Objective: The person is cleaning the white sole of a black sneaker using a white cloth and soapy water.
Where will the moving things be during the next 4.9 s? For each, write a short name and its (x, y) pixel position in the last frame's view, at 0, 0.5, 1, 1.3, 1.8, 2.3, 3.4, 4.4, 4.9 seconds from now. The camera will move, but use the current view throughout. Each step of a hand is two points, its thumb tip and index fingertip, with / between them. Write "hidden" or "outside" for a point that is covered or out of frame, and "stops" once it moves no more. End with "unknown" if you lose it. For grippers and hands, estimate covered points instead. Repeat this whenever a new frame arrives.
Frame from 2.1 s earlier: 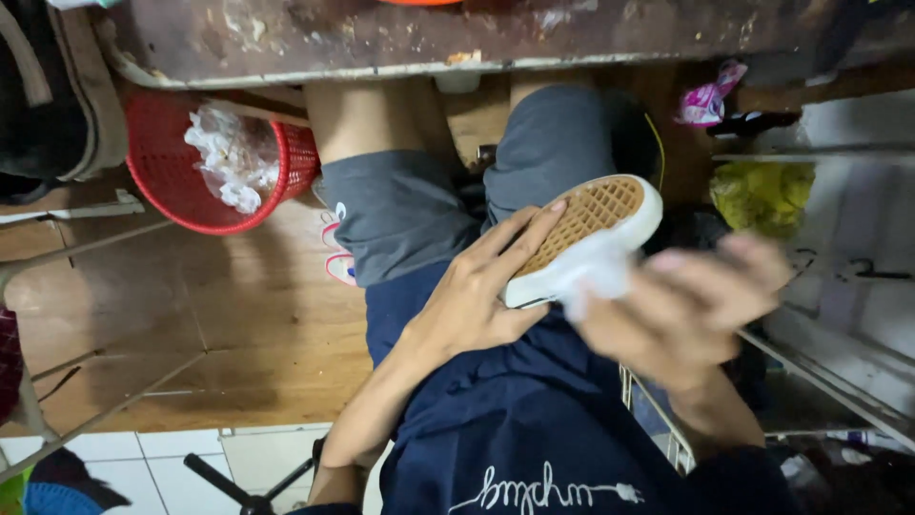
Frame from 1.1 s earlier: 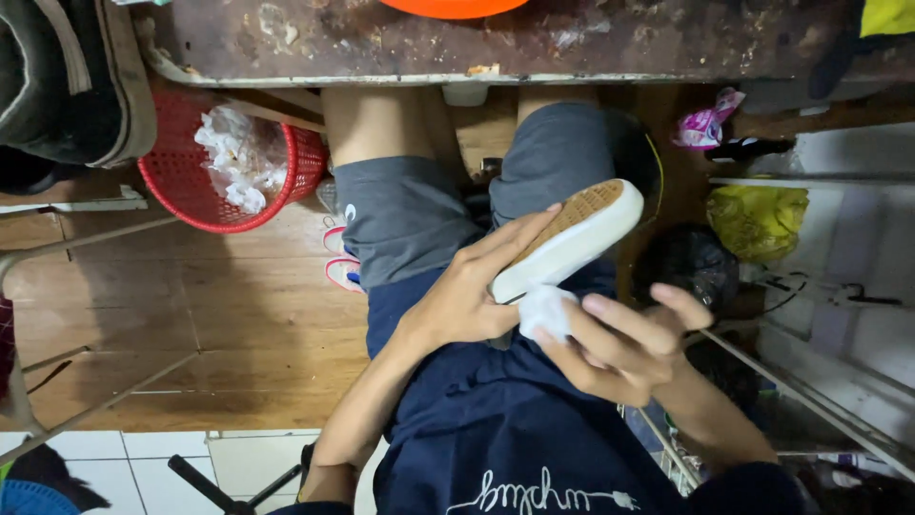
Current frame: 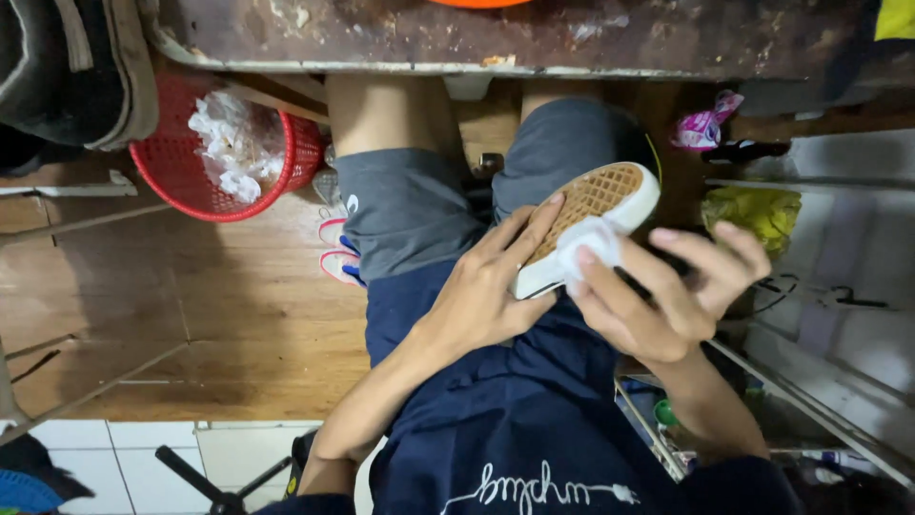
black sneaker with white-edged brown sole: (586, 222) (577, 252) (577, 249) (578, 253) (586, 261) (589, 267) (582, 270) (580, 260) (592, 260)
small white cloth: (588, 249) (695, 220) (635, 282) (577, 305) (570, 321) (540, 322) (671, 221) (627, 300) (585, 316)
left hand: (549, 289)/(556, 199) (541, 301)/(553, 221) (533, 298)/(553, 219) (552, 296)/(556, 222) (555, 312)/(562, 233) (550, 319)/(562, 241) (554, 315)/(568, 239) (550, 308)/(560, 233) (558, 302)/(570, 233)
right hand: (594, 256)/(581, 253) (679, 234)/(736, 167) (619, 299)/(634, 269) (571, 323)/(551, 315) (541, 342)/(563, 336) (531, 343)/(520, 338) (662, 235)/(673, 206) (585, 310)/(616, 321) (561, 332)/(577, 338)

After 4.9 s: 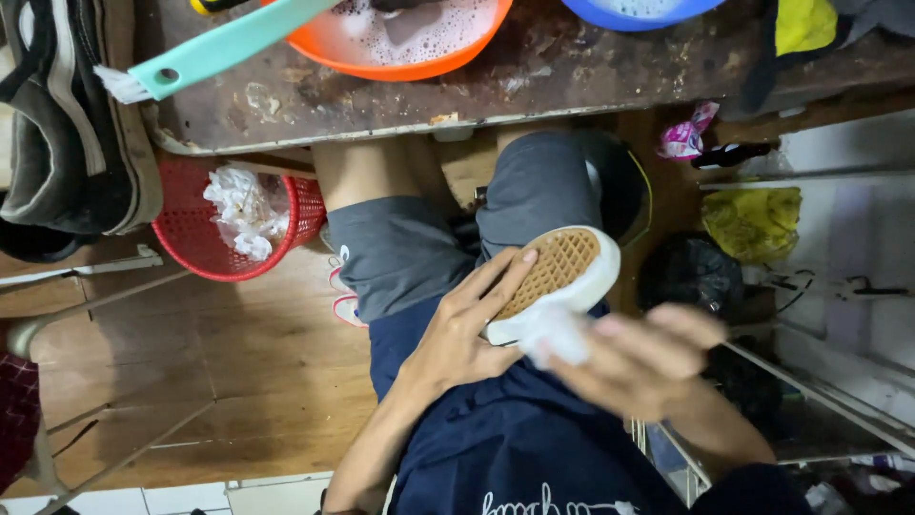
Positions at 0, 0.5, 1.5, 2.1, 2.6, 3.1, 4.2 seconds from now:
small white cloth: (553, 335) (641, 227) (603, 325) (603, 286) (586, 302) (555, 306) (588, 287)
left hand: (531, 324)/(529, 258) (549, 327)/(538, 260) (522, 332)/(528, 247) (525, 330)/(526, 248) (522, 330)/(525, 249) (522, 326)/(527, 248) (536, 327)/(534, 242)
right hand: (535, 352)/(546, 356) (649, 233)/(642, 217) (603, 357)/(609, 328) (572, 304)/(595, 300) (514, 343)/(517, 350) (544, 339)/(539, 324) (575, 299)/(577, 298)

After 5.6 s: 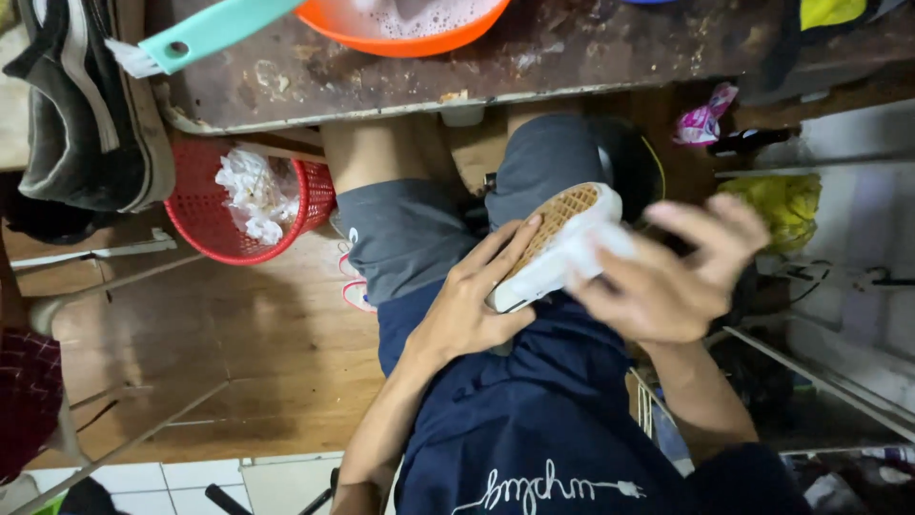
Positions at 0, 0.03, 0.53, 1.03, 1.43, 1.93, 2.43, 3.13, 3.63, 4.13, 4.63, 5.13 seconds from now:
small white cloth: (596, 249) (601, 246) (591, 261) (558, 269) (551, 278) (586, 258) (622, 246) (626, 222) (566, 272) (543, 280) (534, 289) (546, 259)
right hand: (555, 267)/(580, 261) (570, 255)/(599, 246) (567, 268)/(593, 262) (545, 277)/(553, 289) (533, 292)/(545, 303) (585, 281)/(600, 262) (594, 262)/(625, 252) (606, 230)/(625, 210) (560, 274)/(561, 295) (529, 278)/(534, 300) (535, 309)/(521, 301) (532, 265)/(530, 276)

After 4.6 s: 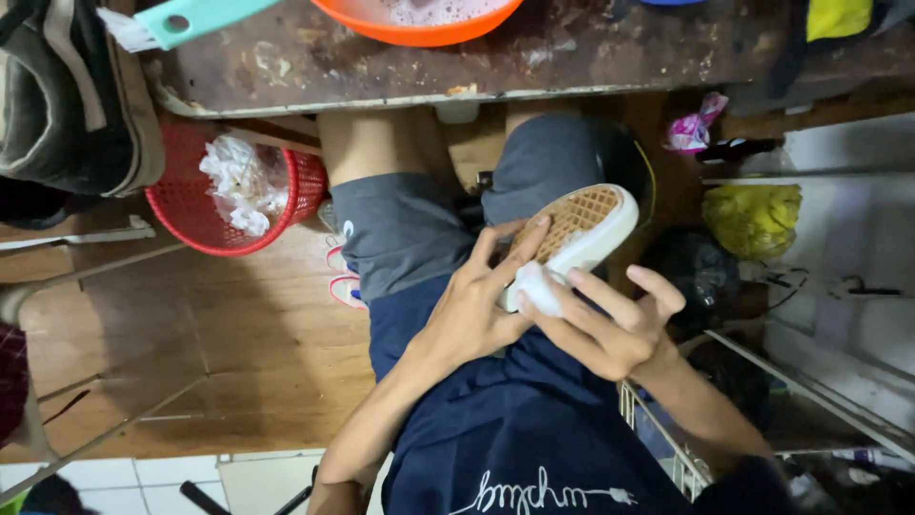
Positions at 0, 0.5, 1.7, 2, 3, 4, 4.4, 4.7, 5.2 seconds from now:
black sneaker with white-edged brown sole: (575, 240) (563, 227) (570, 233) (569, 239) (556, 246) (534, 227) (528, 220) (534, 218) (540, 202)
small white cloth: (538, 289) (551, 259) (585, 241) (617, 223) (550, 284) (603, 233) (532, 267) (604, 230) (550, 216)
left hand: (542, 294)/(544, 224) (531, 295)/(534, 209) (538, 300)/(543, 213) (535, 307)/(543, 213) (525, 309)/(529, 226) (512, 298)/(508, 212) (513, 291)/(503, 209) (514, 291)/(507, 207) (524, 275)/(516, 192)
right hand: (538, 309)/(524, 300) (537, 264)/(534, 276) (591, 238)/(580, 248) (597, 249)/(606, 231) (538, 298)/(537, 311) (601, 235)/(623, 217) (526, 276)/(545, 262) (602, 234)/(620, 219) (545, 218)/(560, 207)

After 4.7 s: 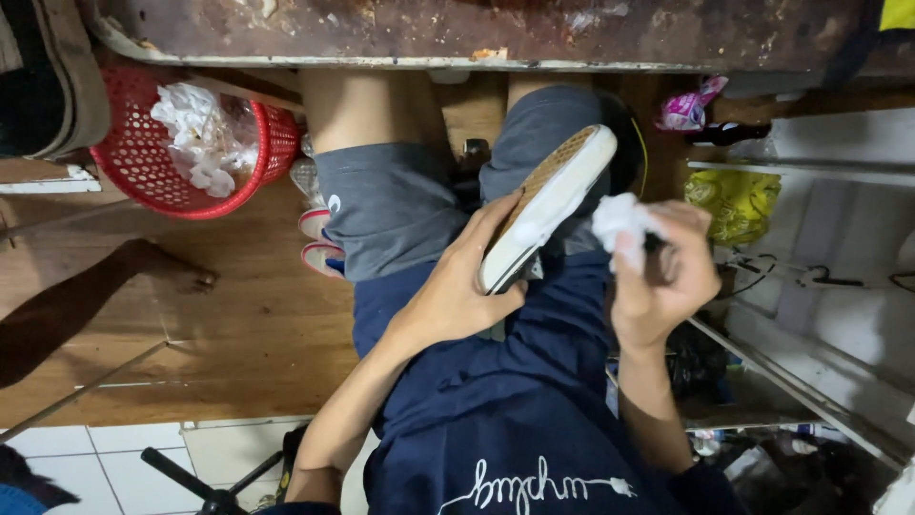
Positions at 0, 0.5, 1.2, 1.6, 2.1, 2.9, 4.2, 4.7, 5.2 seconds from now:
black sneaker with white-edged brown sole: (549, 207) (556, 189) (526, 194) (552, 175) (543, 199) (551, 199) (552, 207) (565, 187) (583, 171)
small white cloth: (623, 225) (569, 207) (595, 171) (538, 207) (596, 171) (524, 251) (576, 211) (578, 208) (549, 214)
left hand: (520, 285)/(520, 193) (533, 268)/(529, 176) (499, 294)/(501, 193) (509, 273)/(523, 180) (520, 307)/(511, 202) (515, 312)/(517, 208) (517, 305)/(514, 213) (517, 282)/(529, 190) (530, 256)/(549, 165)
right hand: (621, 230)/(641, 214) (563, 209)/(581, 198) (586, 183)/(609, 165) (530, 210)/(541, 208) (580, 183)/(606, 171) (528, 255)/(529, 263) (560, 214)/(582, 185) (557, 219)/(575, 214) (543, 223)/(551, 221)

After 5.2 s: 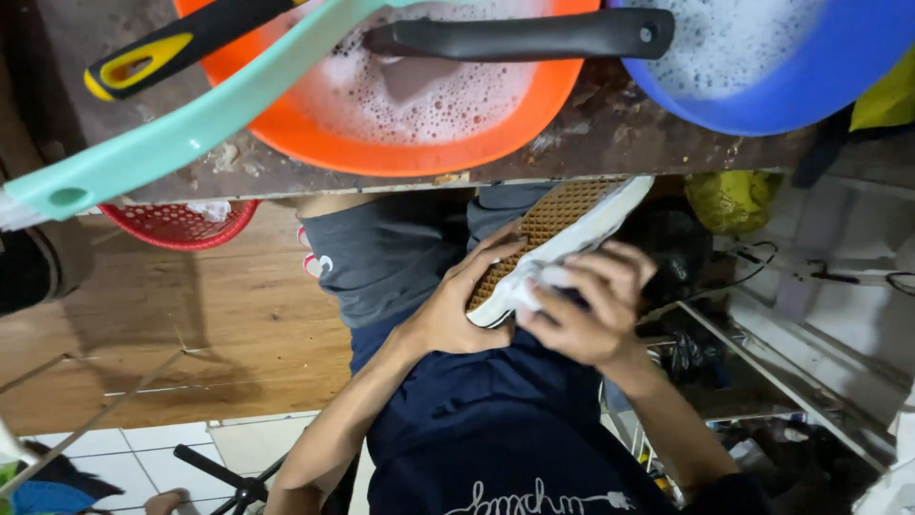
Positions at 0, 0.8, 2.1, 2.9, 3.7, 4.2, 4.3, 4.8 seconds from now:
small white cloth: (529, 283) (523, 265) (578, 262) (565, 272) (525, 294) (531, 290) (547, 280) (523, 294)
left hand: (512, 321)/(527, 237) (514, 308)/(525, 221) (513, 332)/(520, 250) stops
right hand: (524, 291)/(531, 291) (514, 266)/(520, 273) (572, 260)/(569, 266) (549, 271)/(558, 279) (519, 298)/(524, 301) (525, 294)/(529, 296) (537, 280)/(544, 282) (523, 297)/(522, 301)

